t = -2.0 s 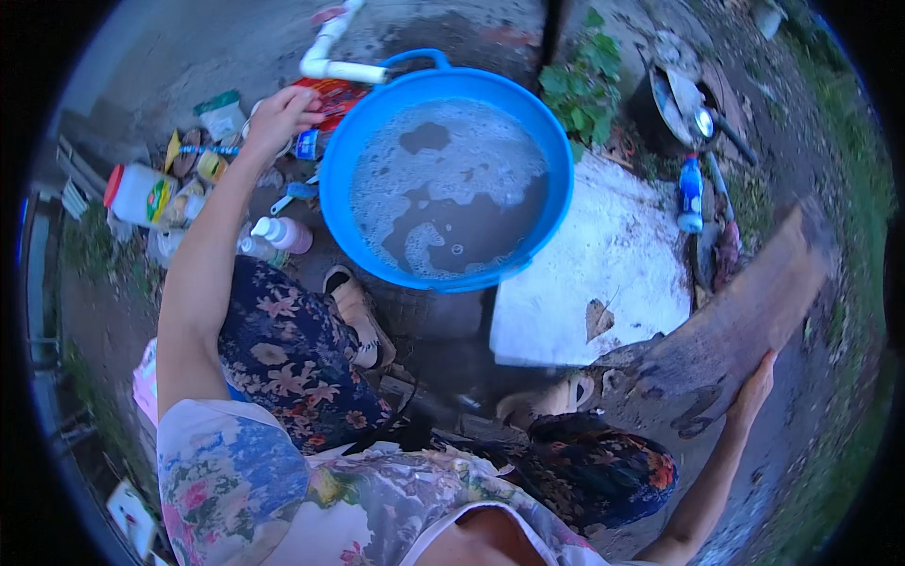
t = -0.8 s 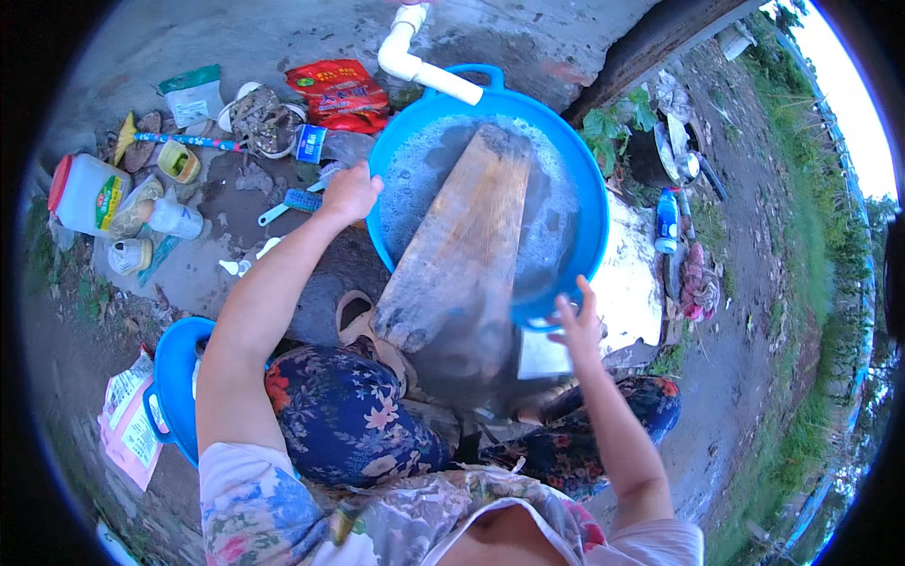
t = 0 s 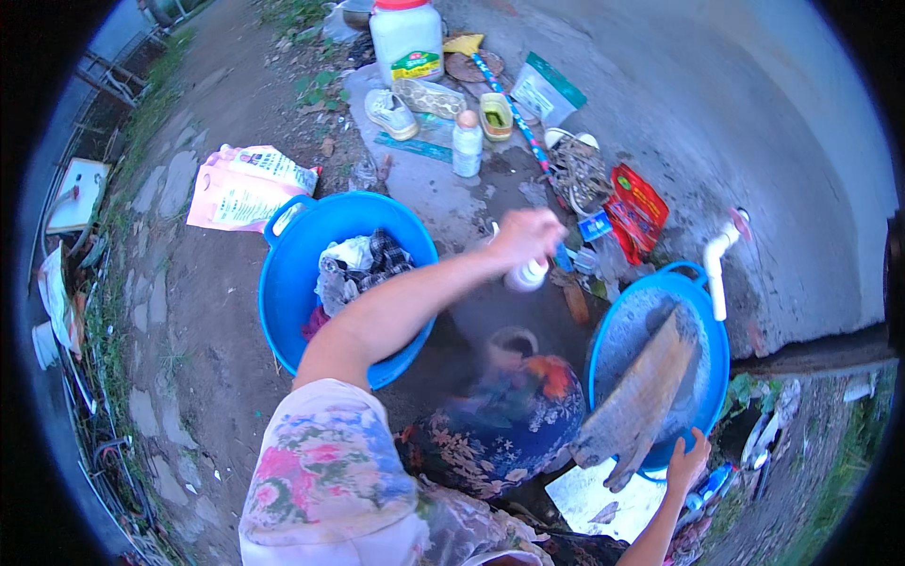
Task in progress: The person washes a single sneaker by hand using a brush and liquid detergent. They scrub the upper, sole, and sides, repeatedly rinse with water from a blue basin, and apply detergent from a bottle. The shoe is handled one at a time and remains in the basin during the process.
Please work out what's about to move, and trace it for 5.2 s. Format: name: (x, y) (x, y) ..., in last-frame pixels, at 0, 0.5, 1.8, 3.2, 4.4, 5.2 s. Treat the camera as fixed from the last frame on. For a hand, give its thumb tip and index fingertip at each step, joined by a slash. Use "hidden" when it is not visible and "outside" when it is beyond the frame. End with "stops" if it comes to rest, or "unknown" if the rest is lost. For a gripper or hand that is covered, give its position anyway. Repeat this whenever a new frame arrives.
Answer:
gray knit sneaker with white sole: (430, 98) (430, 98) (424, 94) (683, 436) hidden (694, 408)
gray knit sneaker with white sole: (390, 113) (390, 113) (390, 113) (631, 399) hidden (606, 349)
left hand: (561, 231)/(558, 236) (397, 141)/(394, 122) (447, 115)/(444, 104) (605, 433)/(626, 464) (596, 341)/(595, 338) (628, 328)/(630, 321)
right hand: (681, 444)/(696, 432) (656, 420)/(663, 403) (646, 418)/(647, 416) (679, 441)/(670, 408) (635, 403)/(634, 401) (705, 413)/(719, 405)

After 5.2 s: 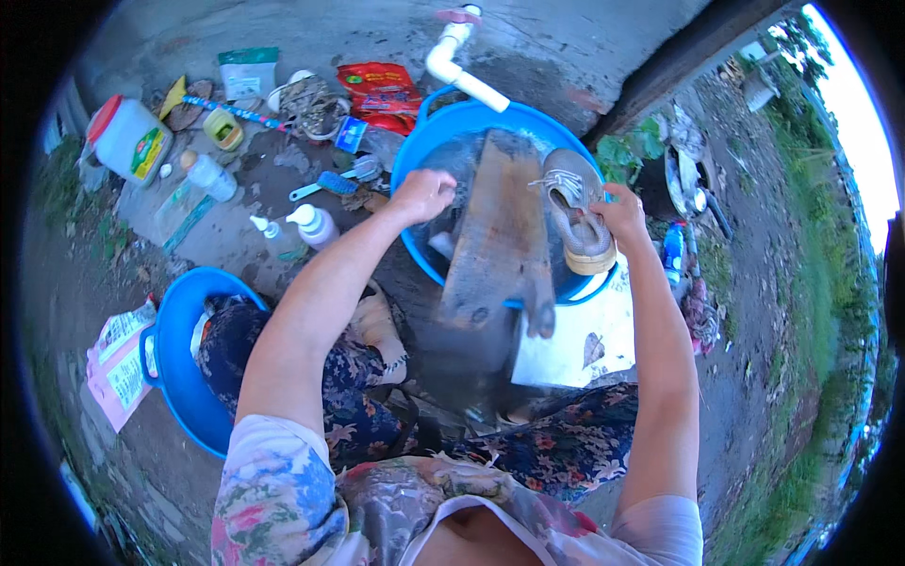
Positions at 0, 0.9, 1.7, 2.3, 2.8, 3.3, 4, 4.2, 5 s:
gray knit sneaker with white sole: (578, 209) (521, 224) (540, 227) (482, 202) (483, 195) (494, 188) (490, 207) (488, 206) (497, 195)
wooden scrub brush with blue bristles: (351, 190) (356, 197) (564, 181) (565, 227) (550, 233) (536, 238) (554, 215) (507, 213) hidden
left hand: (448, 190)/(448, 182) (324, 185)/(331, 173) (554, 184)/(559, 158) (478, 222)/(475, 193) (476, 190)/(466, 180) (515, 169)/(510, 170) (477, 163)/(486, 170) (477, 175)/(484, 172) (493, 164)/(499, 162)
right hand: (595, 205)/(607, 188) (540, 218)/(555, 209) (565, 224)/(579, 204) (558, 230)/(558, 220) (530, 254)/(528, 246) (521, 239)/(535, 231) (545, 223)/(557, 212) (523, 233)/(526, 213) (559, 208)/(557, 195)

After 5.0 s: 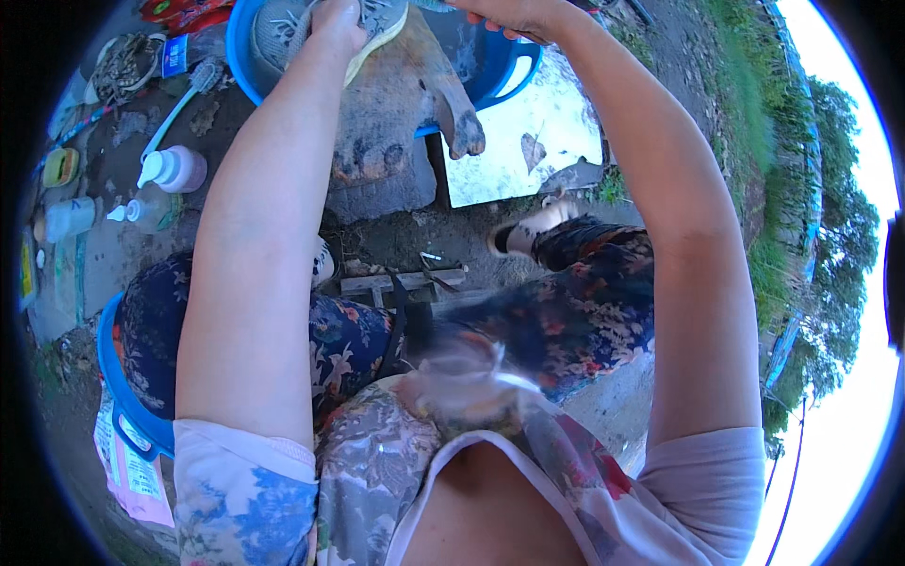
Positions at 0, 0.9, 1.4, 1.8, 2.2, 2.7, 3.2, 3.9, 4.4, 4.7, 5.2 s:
gray knit sneaker with white sole: (371, 25) (379, 36) (359, 49) (361, 42) (367, 42) (346, 24) (327, 35) (353, 32) (342, 38) (356, 36) (365, 33)
wooden scrub brush with blue bristles: hidden outside (395, 2) (407, 1) outside (445, 30) outside (359, 3) outside outside outside
left hand: outside (372, 1)/(381, 0) (368, 19)/(377, 14) (373, 14)/(379, 9) (369, 24)/(373, 19) (387, 6)/(390, 18) (356, 27)/(366, 33) (395, 36)/(382, 28) (373, 29)/(366, 27) (382, 33)/(370, 36) (404, 36)/(396, 32)
right hand: (455, 5)/outside (416, 11)/(418, 3) (410, 25)/(408, 6) (422, 32)/(425, 9) (421, 29)/(427, 6) (448, 30)/(451, 27) (386, 23)/outside (407, 32)/outside (418, 14)/outside (403, 22)/outside (413, 28)/outside

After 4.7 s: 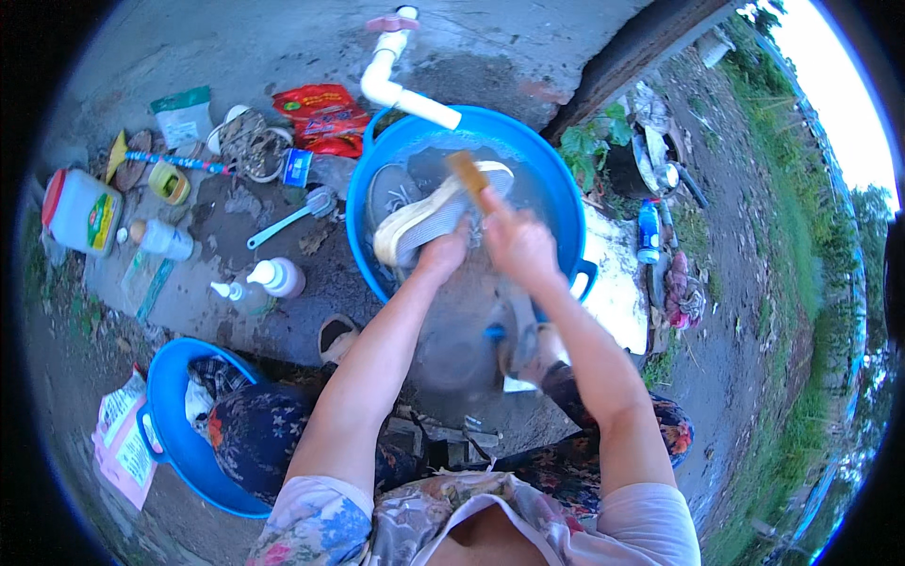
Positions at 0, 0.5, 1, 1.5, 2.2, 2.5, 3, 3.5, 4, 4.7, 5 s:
gray knit sneaker with white sole: (440, 212) (448, 213) (446, 210) (425, 212) (417, 215) (434, 207) (427, 236) (423, 242) (424, 248) (442, 239) (457, 236)
wooden scrub brush with blue bristles: (472, 184) (472, 185) (528, 218) (474, 166) (471, 170) (519, 188) (466, 180) (436, 241) (449, 203) (511, 207) (524, 201)
left hand: (461, 217)/(451, 213) (479, 226)/(473, 215) (464, 204)/(463, 200) (429, 184)/(452, 185) (439, 192)/(448, 192) (452, 211)/(439, 196) (418, 207)/(422, 201) (407, 195)/(420, 206) (423, 205)/(432, 215) (452, 240)/(447, 231) (461, 249)/(456, 240)
right hand: (479, 225)/(485, 190) (486, 235)/(477, 200) (529, 228)/(537, 216) (470, 200)/(478, 177) (476, 201)/(483, 177) (521, 200)/(528, 191) (473, 217)/(474, 190) (458, 260)/(453, 228) (468, 230)/(465, 205) (522, 225)/(521, 205) (533, 215)/(526, 203)

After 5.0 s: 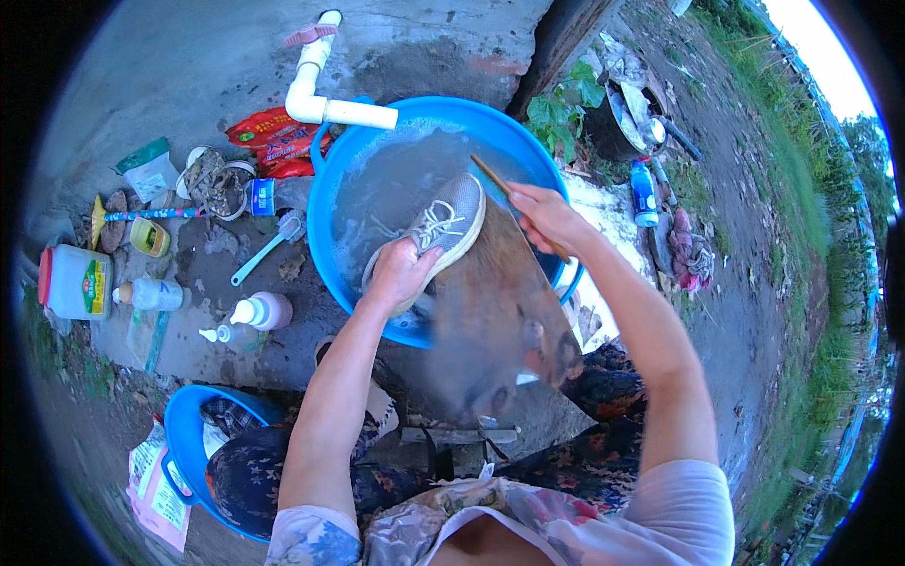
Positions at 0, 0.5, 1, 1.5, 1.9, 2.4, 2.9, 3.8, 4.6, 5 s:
gray knit sneaker with white sole: (436, 238) (416, 229) (416, 239) (401, 229) (411, 226) (412, 233) (415, 231) (406, 196) (404, 207) (402, 202)
wooden scrub brush with blue bristles: (502, 188) (466, 189) (449, 182) (455, 191) (426, 187) (435, 186) (419, 189) (481, 188) (475, 163) (501, 186)
left hand: (440, 251)/(436, 241) (415, 219)/(407, 212) (399, 202)/(410, 205) (399, 206)/(388, 198) (394, 198)/(393, 194) (407, 221)/(398, 222) (400, 197)/(406, 207) (457, 193)/(452, 194) (452, 190)/(449, 196) (451, 182)/(451, 185)
right hand: (513, 202)/(505, 190) (480, 206)/(478, 186) (462, 208)/(463, 182) (470, 214)/(473, 193) (446, 222)/(438, 193) (445, 193)/(443, 175) (438, 211)/(431, 190) (505, 218)/(500, 190) (494, 195)/(493, 171) (510, 201)/(508, 195)

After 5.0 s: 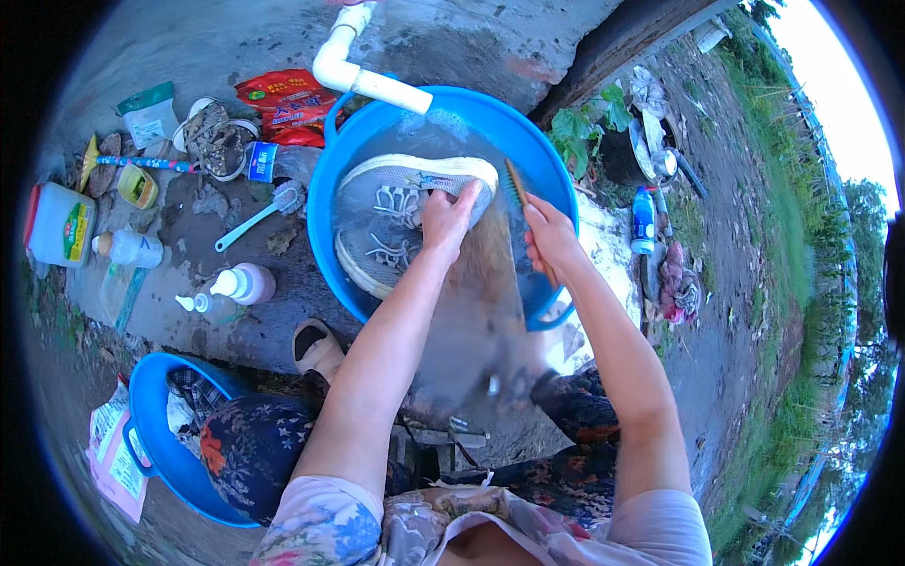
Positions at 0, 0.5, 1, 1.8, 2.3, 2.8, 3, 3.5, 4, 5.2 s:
gray knit sneaker with white sole: (416, 191) (417, 194) (443, 191) (396, 190) (391, 231) (397, 232) (395, 230) (396, 223) (399, 227) (422, 208)
wooden scrub brush with blue bristles: (519, 194) (505, 217) (512, 236) (484, 198) (425, 198) (426, 170) (421, 164) (417, 202) (431, 167) (508, 187)
left hand: (471, 180)/(468, 182) (479, 199)/(468, 212) (500, 187)/(490, 180) (426, 141)/(411, 146) (394, 155)/(406, 161) (395, 160)/(406, 166) (390, 158)/(402, 164) (382, 157)/(398, 163) (392, 161)/(401, 160) (484, 210)/(489, 202)
right hand: (527, 211)/(523, 203) (511, 215)/(509, 205) (519, 202)/(505, 202) (483, 206)/(489, 188) (437, 226)/(437, 199) (441, 195)/(441, 173) (432, 189)/(432, 163) (435, 233)/(432, 204) (445, 196)/(443, 165) (514, 193)/(512, 176)

